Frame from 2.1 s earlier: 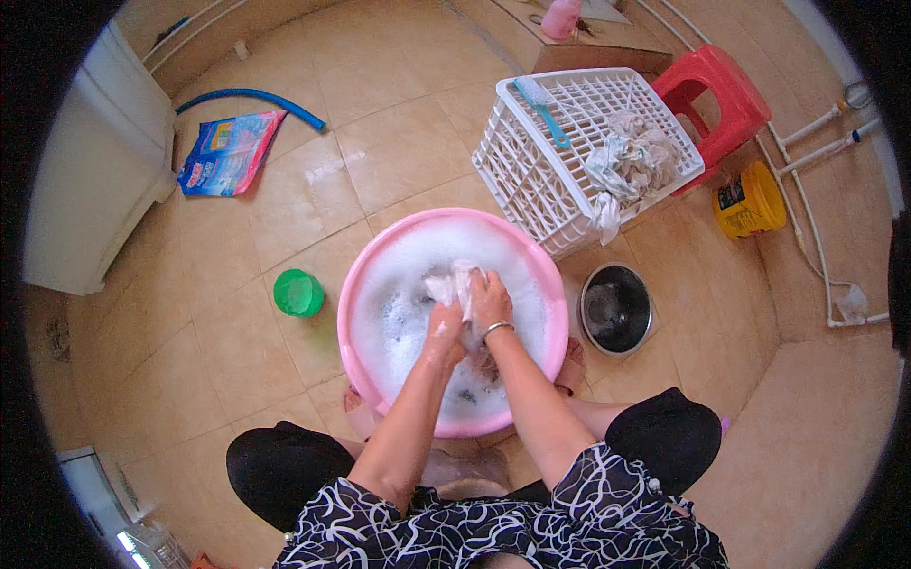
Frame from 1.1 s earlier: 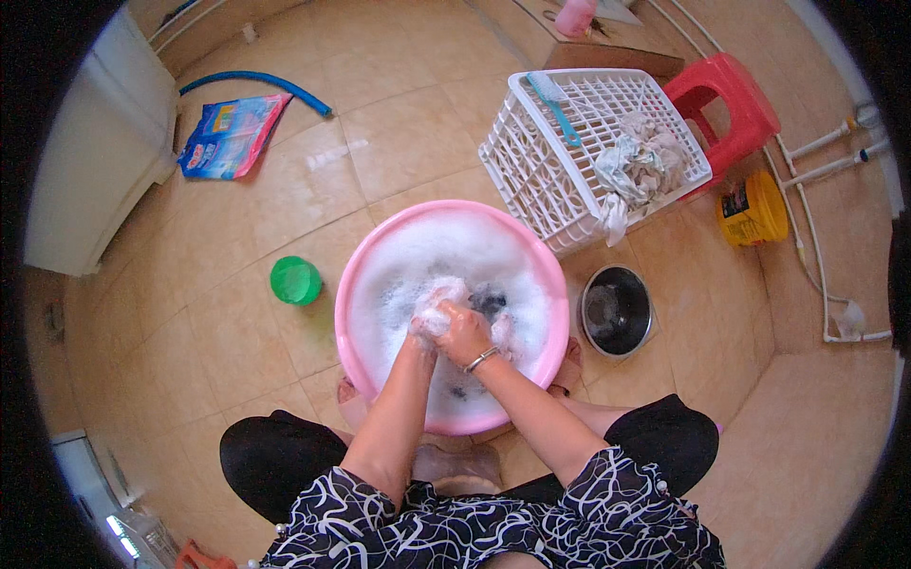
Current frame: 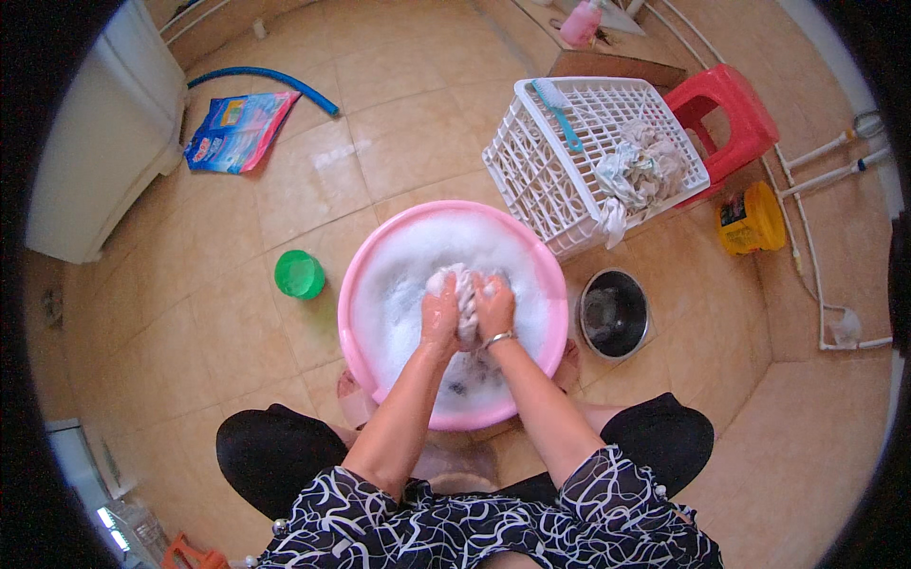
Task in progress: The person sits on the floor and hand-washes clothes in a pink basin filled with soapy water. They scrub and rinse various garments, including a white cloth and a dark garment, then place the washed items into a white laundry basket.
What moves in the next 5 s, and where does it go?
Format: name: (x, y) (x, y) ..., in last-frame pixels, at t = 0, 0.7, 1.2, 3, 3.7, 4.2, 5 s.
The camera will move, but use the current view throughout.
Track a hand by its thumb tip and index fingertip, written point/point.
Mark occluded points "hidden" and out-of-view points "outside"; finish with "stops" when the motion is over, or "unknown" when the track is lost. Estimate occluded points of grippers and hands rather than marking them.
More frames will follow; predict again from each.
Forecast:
pale pink garment with grey print: (461, 296) (462, 303) (486, 289) (452, 312) (451, 330) (470, 314) (495, 302)
left hand: (451, 275)/(460, 276) (449, 284)/(466, 292) (502, 321)/(500, 299) (428, 300)/(445, 301) (434, 307)/(444, 308) (447, 279)/(462, 279) (510, 317)/(512, 309)
right hand: (472, 278)/(478, 285) (460, 294)/(468, 290) (499, 282)/(509, 284) (418, 332)/(429, 321) (461, 325)/(475, 317) (460, 280)/(481, 260) (506, 282)/(482, 266)

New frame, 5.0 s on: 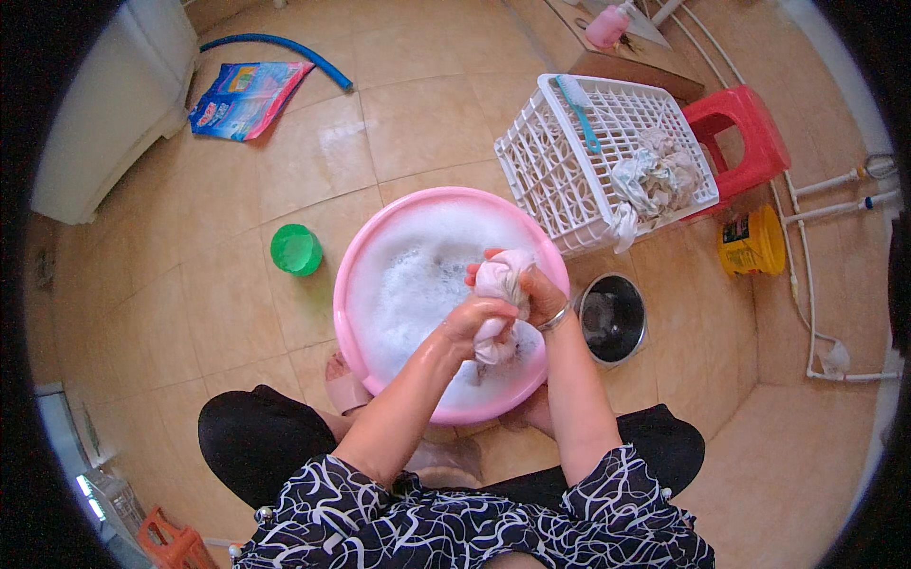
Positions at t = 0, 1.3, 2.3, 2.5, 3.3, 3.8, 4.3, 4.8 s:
pale pink garment with grey print: (500, 296) (468, 286) (463, 291) (451, 298) (452, 288) (449, 294) (454, 305) (453, 305)
left hand: (514, 313)/(515, 305) (431, 277)/(432, 261) (432, 276)/(438, 274) (422, 281)/(424, 276) (438, 270)/(450, 272) (431, 277)/(448, 283) (444, 265)/(453, 275) (437, 283)/(452, 288)
right hand: (514, 276)/(489, 258) (509, 282)/(524, 268) (504, 271)/(517, 271) (492, 317)/(503, 307) (452, 299)/(460, 299) (436, 305)/(452, 294) (454, 292)/(460, 307) (465, 300)/(469, 297)

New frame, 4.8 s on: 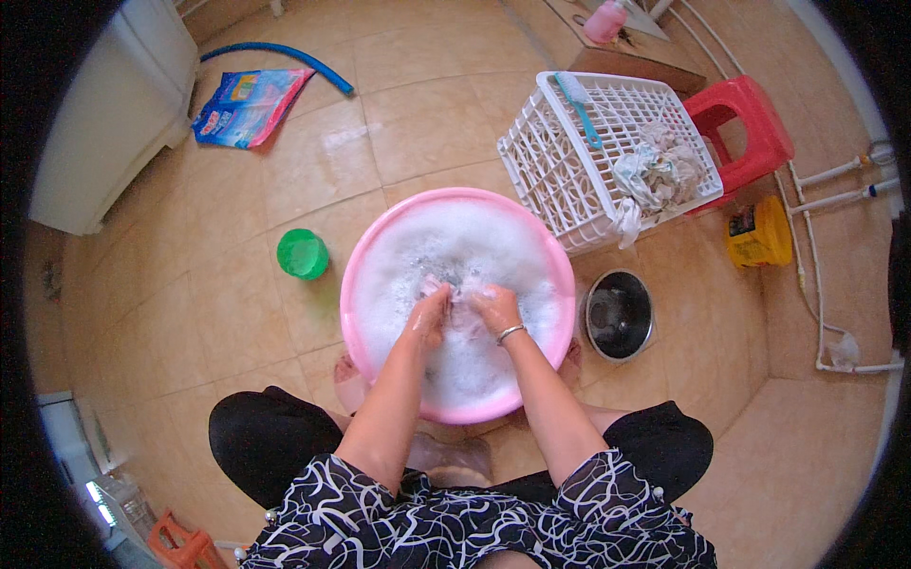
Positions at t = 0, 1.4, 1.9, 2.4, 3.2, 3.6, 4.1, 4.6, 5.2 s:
pale pink garment with grey print: (460, 304) (506, 327) (461, 311) (487, 305) (489, 298) (494, 321) (476, 317) (483, 341) (487, 296)
left hand: (444, 284)/(459, 288) (523, 337)/(505, 331) (438, 277)/(469, 287) (513, 296)/(511, 295) (474, 272)/(483, 274) (508, 274)/(514, 286) (470, 272)/(471, 276) (455, 331)/(459, 307) (472, 263)/(476, 261)
right hand: (472, 299)/(476, 296) (483, 295)/(485, 299) (439, 320)/(449, 319) (513, 259)/(486, 288) (492, 263)/(497, 262) (503, 261)/(494, 267) (478, 268)/(487, 264) (491, 306)/(497, 305) (522, 287)/(526, 263)

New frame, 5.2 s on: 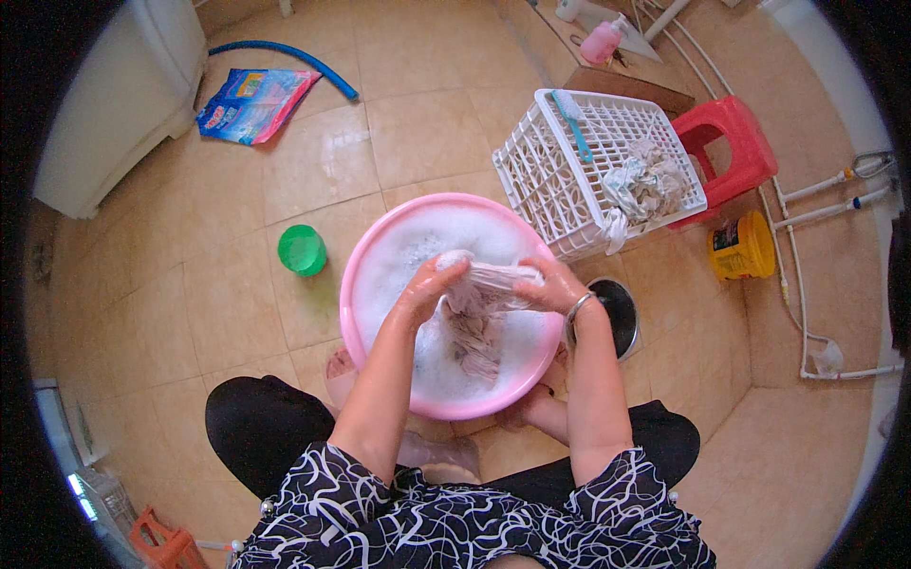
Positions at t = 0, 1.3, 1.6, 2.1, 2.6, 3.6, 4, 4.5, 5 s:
pale pink garment with grey print: (481, 296) (494, 303) (515, 255) (465, 299) (463, 315) (458, 303) (454, 296) (455, 299) (439, 306)
left hand: (469, 263)/(472, 262) (481, 281)/(496, 275) (490, 309)/(489, 294) (418, 276)/(411, 261) (466, 306)/(456, 308) (442, 287)/(443, 293) (434, 276)/(454, 284) (451, 291)/(455, 290) (441, 285)/(454, 294)
right hand: (515, 288)/(518, 267) (488, 260)/(484, 257) (562, 194)/(553, 188) (513, 288)/(522, 277) (478, 310)/(483, 296) (478, 308)/(482, 302) (428, 303)/(442, 299) (476, 296)/(480, 301) (434, 308)/(446, 302)

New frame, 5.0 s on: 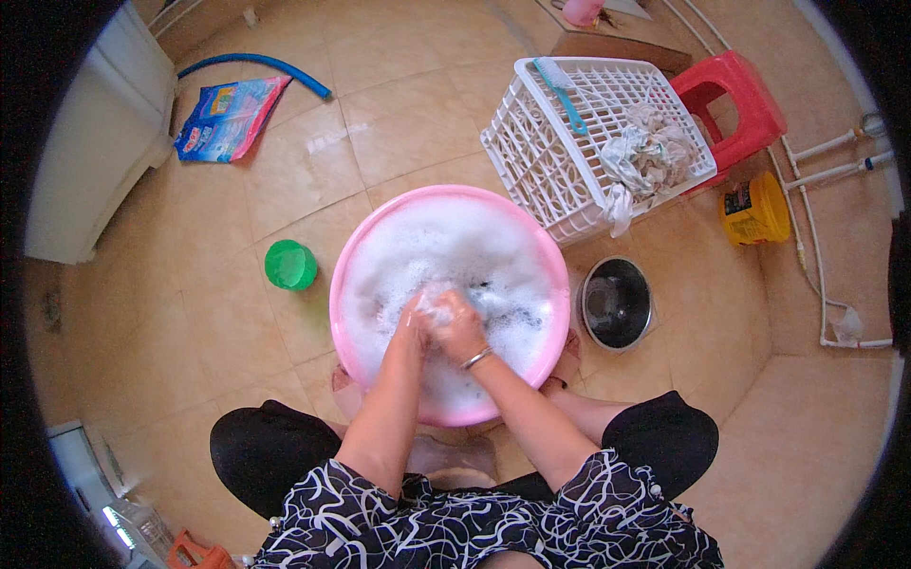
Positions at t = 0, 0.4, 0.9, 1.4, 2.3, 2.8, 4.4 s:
pale pink garment with grey print: (437, 306) (472, 306) (462, 299) (493, 311) (461, 276) (468, 287) (498, 287)
left hand: (439, 282)/(454, 290) (501, 333)/(499, 321) (437, 254)/(465, 264) (517, 311)/(515, 298) (463, 248)/(462, 251) (450, 258)/(483, 269) (409, 263)/(410, 273)
right hand: (430, 312)/(443, 303) (466, 290)/(484, 287) (465, 297)/(463, 278) (513, 284)/(474, 258) (463, 332)/(467, 283) (461, 291)/(480, 256) (615, 249)/(579, 242)

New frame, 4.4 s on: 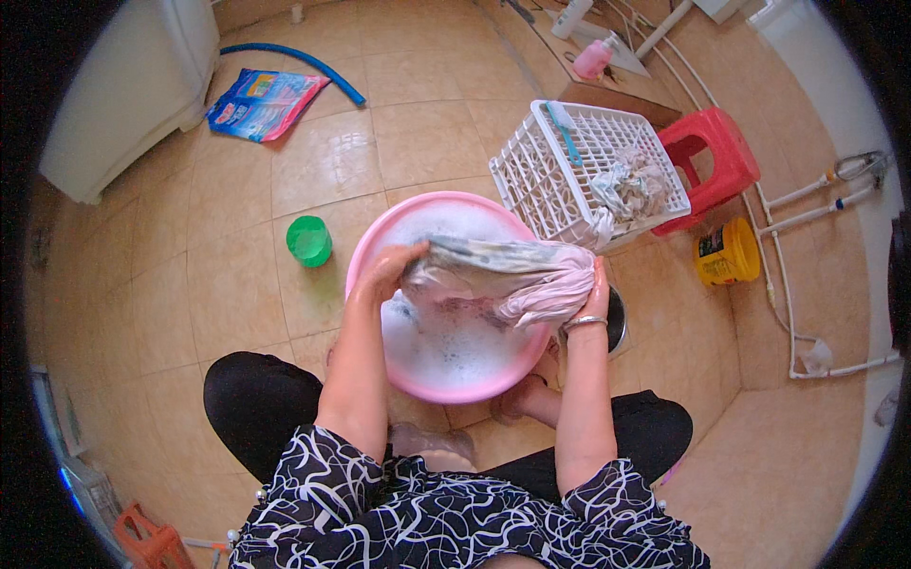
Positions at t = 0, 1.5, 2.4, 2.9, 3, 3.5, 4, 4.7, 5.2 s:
pale pink garment with grey print: (498, 279) (486, 285) (474, 299) (486, 307) (477, 307) (459, 298) (477, 299) (474, 292) (494, 295)
left hand: (426, 249)/(422, 261) (466, 284)/(474, 289) (460, 286)/(479, 294) (484, 290)/(490, 300) (457, 276)/(478, 297) (477, 302)/(475, 297) (475, 338)/(462, 320) (463, 250)/(487, 260) (518, 315)/(513, 294)
right hand: (598, 255)/(568, 249) (471, 269)/(472, 286) (452, 297)/(460, 295) (496, 272)/(479, 276) (483, 281)/(479, 280) (495, 272)/(464, 289) (481, 294)/(508, 276) (474, 284)/(483, 258) (492, 271)/(488, 253)

